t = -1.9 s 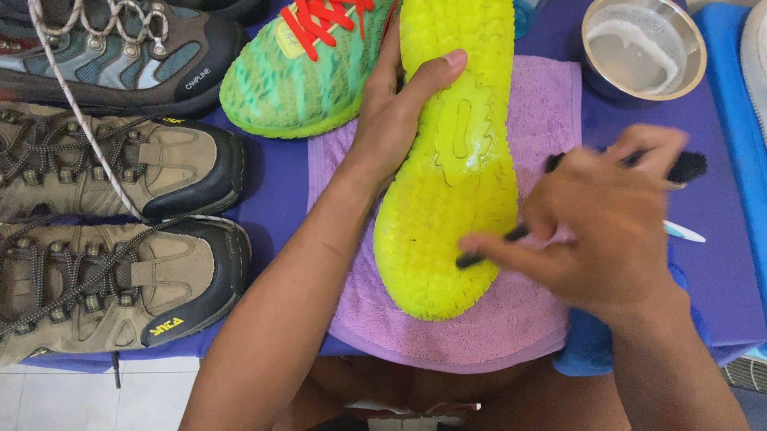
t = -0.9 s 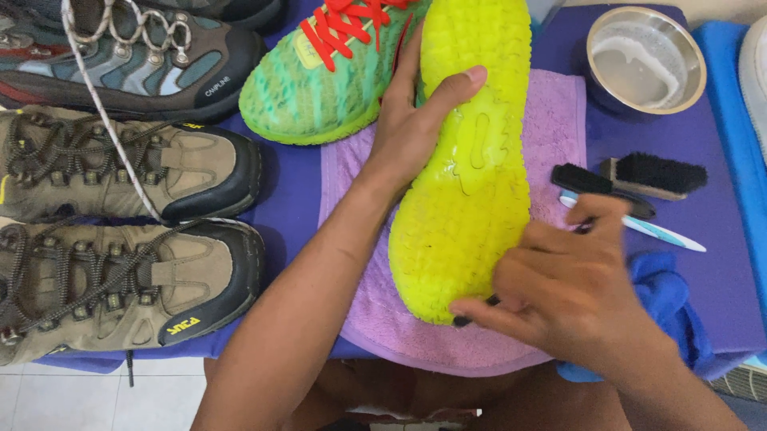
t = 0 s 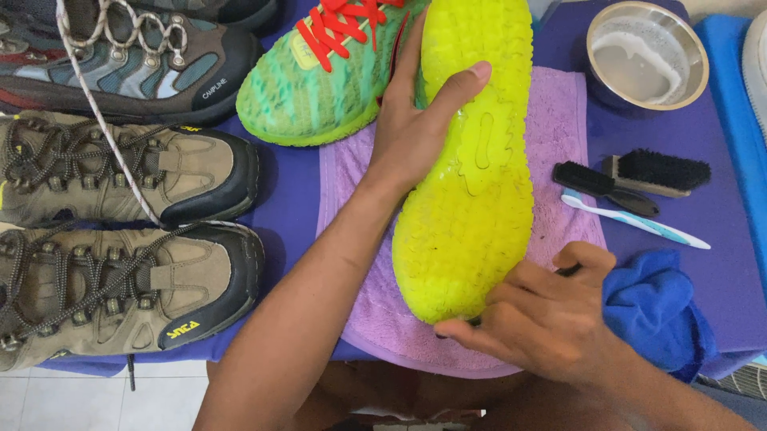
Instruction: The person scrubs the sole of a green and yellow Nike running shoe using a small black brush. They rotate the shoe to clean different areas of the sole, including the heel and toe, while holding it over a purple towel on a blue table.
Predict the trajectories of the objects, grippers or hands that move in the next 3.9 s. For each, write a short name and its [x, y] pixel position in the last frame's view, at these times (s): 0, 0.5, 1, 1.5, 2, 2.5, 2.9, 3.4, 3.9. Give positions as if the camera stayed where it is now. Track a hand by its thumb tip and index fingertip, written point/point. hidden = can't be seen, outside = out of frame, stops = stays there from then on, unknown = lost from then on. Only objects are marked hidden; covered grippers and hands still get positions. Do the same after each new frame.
green running shoe with yellow sole: [472, 158] [477, 156] [478, 158] [482, 162] stops
small thin black brush: [518, 299] [517, 289] [537, 270] [510, 254] [548, 216] [640, 189] [574, 196] [567, 191] [587, 174]
left hand: [481, 69]/[438, 8] [479, 62]/[427, 2] [485, 67]/[433, 3] [482, 71]/[437, 2] [482, 72]/outside stops
right hand: [441, 314]/[522, 332] [444, 304]/[521, 302] [478, 257]/[541, 271] [446, 276]/[514, 262] [477, 215]/[562, 221] [625, 152]/[650, 188] [504, 199]/[580, 206] [491, 202]/[572, 207] [514, 199]/[587, 194]

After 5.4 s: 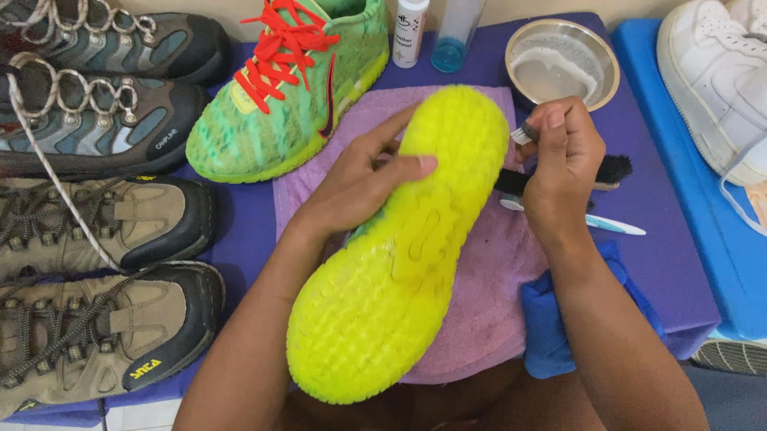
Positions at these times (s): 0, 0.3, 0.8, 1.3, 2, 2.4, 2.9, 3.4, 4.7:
small thin black brush: [545, 132] [565, 130] [532, 146] [559, 135] [566, 132] [536, 180] [558, 117] [546, 137] [542, 184]
left hand: [430, 161]/[434, 103] [435, 182]/[440, 116] [441, 191]/[443, 122] [440, 186]/[444, 120] [438, 183]/[442, 119] [437, 187]/[441, 119] [435, 181]/[442, 118] [433, 184]/[438, 117] [423, 175]/[433, 108]
right hand: [559, 111]/[529, 129] [528, 116]/[551, 130] [472, 174]/[517, 151] [492, 147]/[558, 138] [488, 156]/[548, 141] [480, 215]/[527, 187] [494, 133]/[555, 115] [470, 161]/[531, 145] [490, 165]/[535, 187]

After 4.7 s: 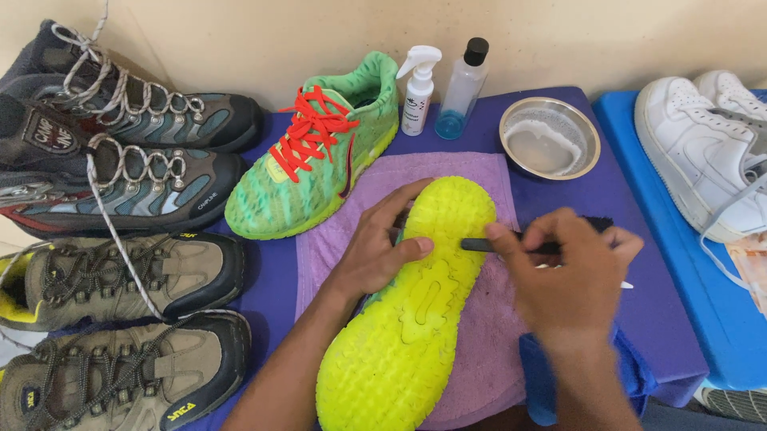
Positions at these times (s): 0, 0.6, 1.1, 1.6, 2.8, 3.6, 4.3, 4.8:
small thin black brush: [533, 248] [500, 263] [518, 277] [509, 249] [490, 204] [483, 206] [483, 200] [473, 219]
left hand: [430, 240]/[438, 180] [428, 240]/[431, 181] [426, 238]/[432, 182] [431, 239]/[436, 171] [401, 150]/[464, 177] [393, 149]/[459, 176] [399, 152]/[463, 168] [393, 154]/[460, 174]
right hand: [488, 229]/[528, 249] [478, 246]/[502, 243] [512, 270]/[506, 266] [499, 244]/[492, 228] [459, 194]/[454, 191] [445, 210]/[430, 201] [436, 219]/[439, 209] [426, 243]/[437, 232]

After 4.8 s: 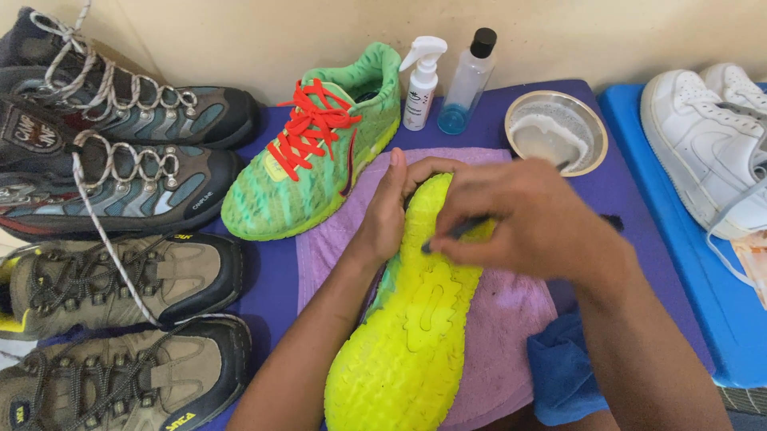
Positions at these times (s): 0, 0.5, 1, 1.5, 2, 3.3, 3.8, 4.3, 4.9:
small thin black brush: [482, 219] [491, 224] [502, 259] [485, 315] [474, 307] [477, 223] [472, 200] [504, 201] [530, 219]
right hand: [432, 244]/[444, 233] [443, 248]/[455, 235] [455, 286]/[456, 272] [436, 338]/[448, 329] [428, 330]/[441, 319] [427, 232]/[432, 223] [424, 209]/[428, 199] [449, 202]/[452, 193] [478, 235]/[477, 227]

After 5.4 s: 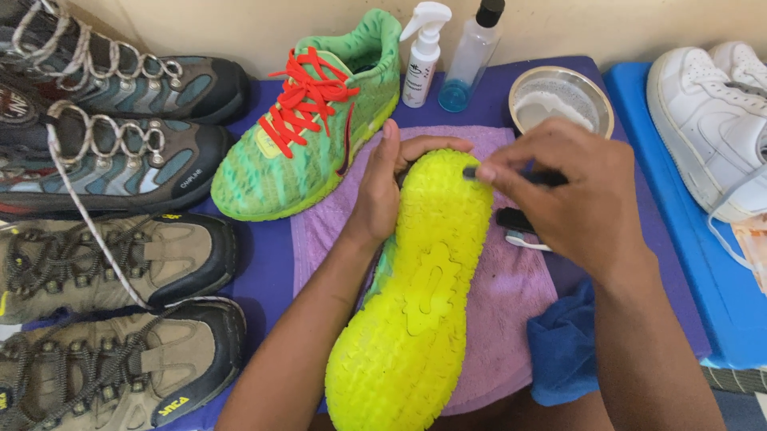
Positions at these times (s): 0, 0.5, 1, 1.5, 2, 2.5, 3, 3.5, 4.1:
small thin black brush: [537, 177] [524, 194] [522, 193] [555, 201] [541, 223] [521, 179] [532, 159] [539, 178] [520, 279]
left hand: [390, 123]/[465, 149] [394, 123]/[470, 151] [392, 122]/[466, 151] [391, 123]/[468, 149] [398, 126]/[471, 149] [407, 130]/[478, 147] [397, 126]/[456, 102] stops
right hand: [473, 178]/[487, 163] [464, 191]/[475, 179] [461, 193]/[472, 179] [495, 202]/[506, 188] [480, 227]/[490, 211] [468, 163]/[482, 159] [476, 156]/[493, 152] [479, 173]/[497, 171] [469, 293]/[470, 280]

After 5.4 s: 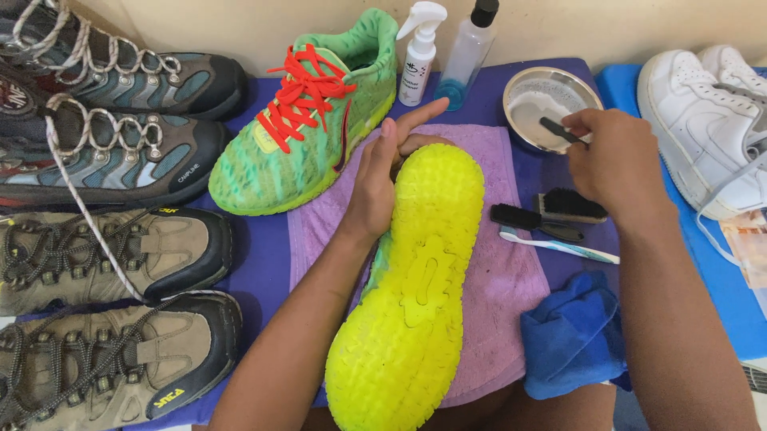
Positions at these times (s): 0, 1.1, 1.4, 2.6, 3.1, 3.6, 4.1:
small thin black brush: [573, 138] [550, 148] [513, 249] [509, 288] [484, 300] [494, 273] [479, 292]
left hand: [387, 122]/[445, 104] [390, 120]/[448, 105] [389, 122]/[449, 107] [390, 122]/[456, 143] stops
right hand: [579, 150]/[564, 122] [556, 164]/[550, 139] [488, 252]/[468, 230] [493, 300]/[464, 270] [460, 310]/[441, 288] [476, 280]/[453, 258] [462, 308]/[434, 288]

